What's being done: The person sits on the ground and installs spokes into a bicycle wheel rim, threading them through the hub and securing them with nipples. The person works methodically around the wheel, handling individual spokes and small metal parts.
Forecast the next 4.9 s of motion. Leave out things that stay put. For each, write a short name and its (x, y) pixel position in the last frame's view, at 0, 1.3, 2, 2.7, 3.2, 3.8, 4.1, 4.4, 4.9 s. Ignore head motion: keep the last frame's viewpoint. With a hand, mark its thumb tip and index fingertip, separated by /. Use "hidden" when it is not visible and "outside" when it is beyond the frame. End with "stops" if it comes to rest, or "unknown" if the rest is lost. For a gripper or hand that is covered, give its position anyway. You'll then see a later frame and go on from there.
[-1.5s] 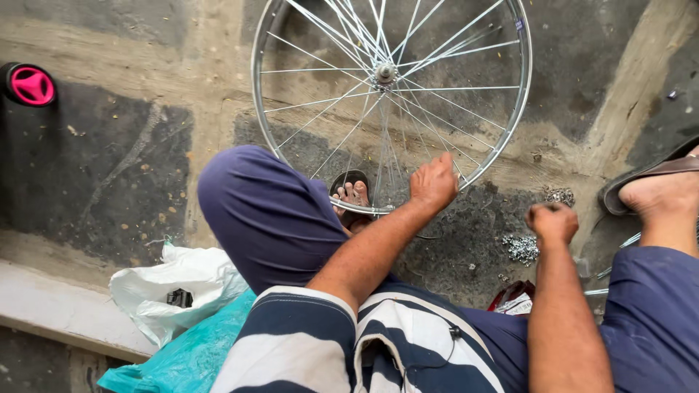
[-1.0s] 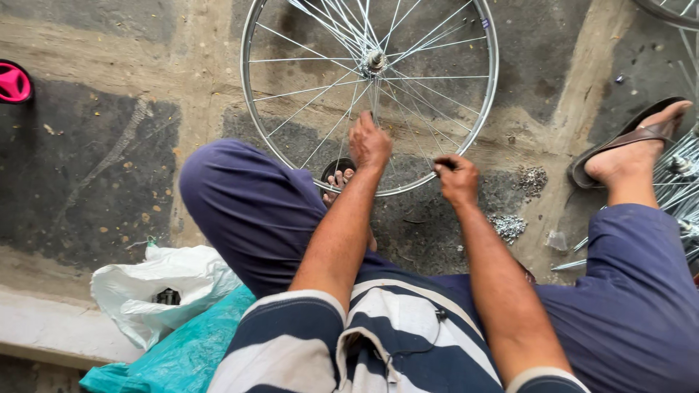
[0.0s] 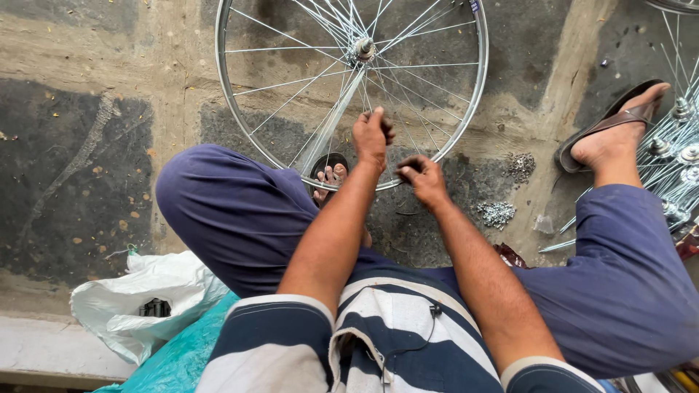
silver spoked bicycle wheel: (358, 52) (350, 56) (346, 36) (344, 35) (344, 35) (346, 34) (344, 33) (345, 36) (339, 43)
left hand: (385, 111)/(386, 114) (422, 146)/(417, 144) (420, 148)/(416, 141) (428, 147)/(413, 136) (430, 148)/(415, 135) stops
right hand: (404, 168)/(400, 165) (430, 162)/(442, 159) (425, 161)/(427, 158) (506, 178)/(511, 176) (518, 167)/(523, 163) (521, 153)/(527, 152) (520, 167)/(523, 162) (508, 175)/(511, 169) (487, 200)/(487, 199)

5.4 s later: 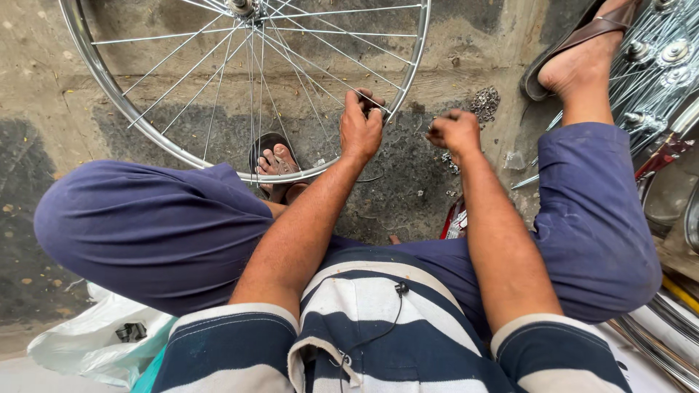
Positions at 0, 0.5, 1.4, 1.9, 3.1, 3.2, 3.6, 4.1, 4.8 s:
silver spoked bicycle wheel: (247, 11) (248, 11) (250, 9) (254, 7) (258, 28) (253, 24) (249, 2) outside (244, 7)
right hand: (434, 123)/(435, 120) (424, 108)/(422, 98) (409, 105)/(411, 99) (413, 102)/(414, 95) (384, 128)/(395, 120) (381, 127)/(388, 120) (422, 126)/(431, 119) (478, 117)/(483, 113) (479, 132)/(480, 128)

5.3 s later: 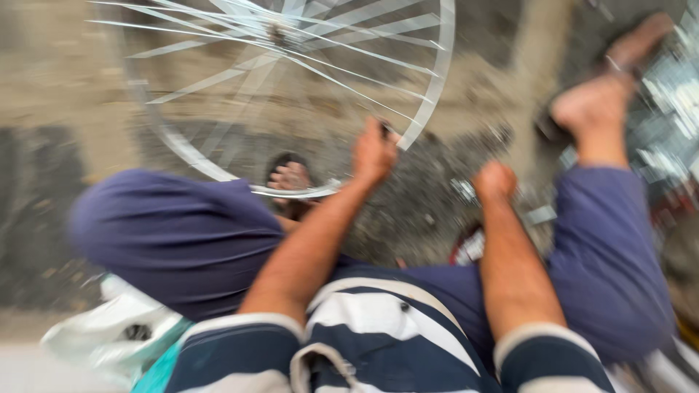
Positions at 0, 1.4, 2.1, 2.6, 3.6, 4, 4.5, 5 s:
silver spoked bicycle wheel: (282, 35) (310, 37) (308, 43) (310, 48) (307, 34) (311, 39) (312, 36) (292, 49)
left hand: (393, 137)/(382, 125) (353, 113)/(355, 106) (326, 91)/(320, 100) (297, 71)/(308, 65) (276, 32)/(281, 24) (260, 68)/(265, 85) (384, 139)/(372, 137) (387, 135)/(380, 135)
right hand: (483, 176)/(486, 177) (421, 142)/(422, 137) (419, 145)/(419, 139) (422, 147)/(423, 140) (418, 143)/(418, 138) (416, 141)/(416, 134) (416, 139)/(416, 131) (404, 160)/(406, 153)

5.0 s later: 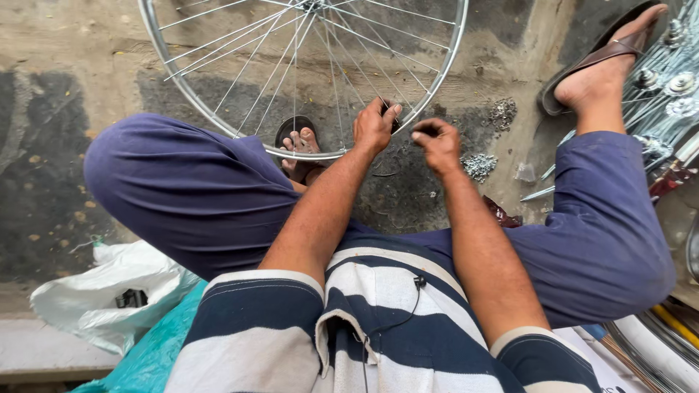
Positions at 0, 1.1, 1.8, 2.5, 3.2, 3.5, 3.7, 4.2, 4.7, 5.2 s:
silver spoked bicycle wheel: (308, 7) (313, 2) outside outside outside outside outside outside outside outside
left hand: (399, 107)/(391, 107) (404, 108)/(396, 113) (411, 118)/(406, 116) (415, 115)/(409, 113) (420, 116)/(405, 117) (418, 112)/(405, 113) (416, 111)/(401, 114) (424, 112)/(419, 109) (417, 112)/(402, 117) (412, 117)/(409, 114)
right hand: (414, 135)/(416, 127) (410, 128)/(421, 124) (413, 126)/(414, 122) (462, 123)/(468, 117) (524, 108)/(522, 104) (521, 113)/(527, 111) (525, 116)/(528, 108) (500, 159)/(504, 157) (488, 141)/(489, 142) (456, 112)/(461, 112)

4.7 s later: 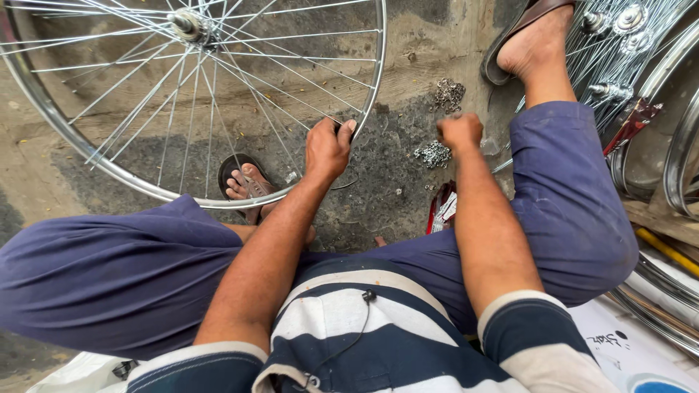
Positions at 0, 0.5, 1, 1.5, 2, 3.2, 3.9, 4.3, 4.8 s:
silver spoked bicycle wheel: (197, 29) (204, 34) (218, 48) (211, 58) (212, 56) (191, 30) (188, 31) (193, 36) (193, 41)
left hand: (350, 124)/(337, 132) (347, 129)/(345, 126) (328, 145)/(320, 143) (334, 128)/(325, 125) (335, 127)/(326, 123) (341, 131)/(324, 116) (340, 130)/(322, 112) stops
right hand: (438, 123)/(440, 123) (389, 111)/(395, 110) (368, 124)/(369, 118) (351, 146)/(363, 140) (353, 143)/(363, 138) (434, 105)/(439, 99) (461, 89)/(464, 84) (462, 141)/(461, 134) (443, 127)/(452, 124)

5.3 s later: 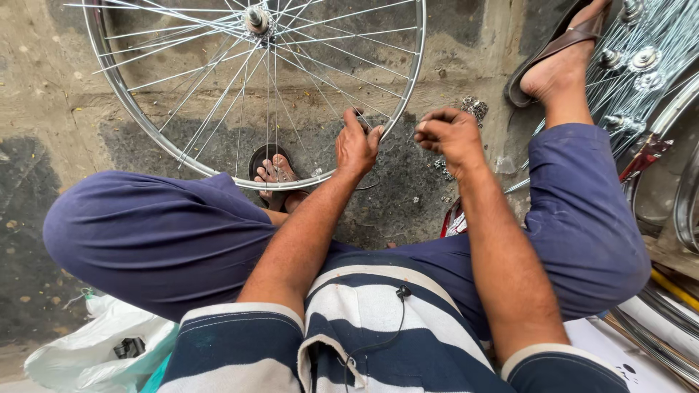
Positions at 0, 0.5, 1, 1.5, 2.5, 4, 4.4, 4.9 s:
silver spoked bicycle wheel: (258, 24) (262, 25) (262, 27) (270, 30) stops
small metal spoke nipple: (419, 127) (398, 145) (396, 143) hidden hidden hidden hidden hidden
left hand: (377, 130)/(357, 113) (379, 130)/(360, 113) (382, 131)/(364, 108) (392, 147)/(393, 134) (380, 137)/(382, 129) (233, 56)/(243, 44) (249, 68)/(244, 76) (357, 125)/(352, 124)
right hand: (422, 126)/(424, 121) (401, 141)/(402, 140) (401, 139)/(401, 138) (398, 136)/(398, 133) (384, 138)/(384, 132) (369, 153)/(366, 149) (368, 152)/(366, 146) (369, 147)/(367, 140)

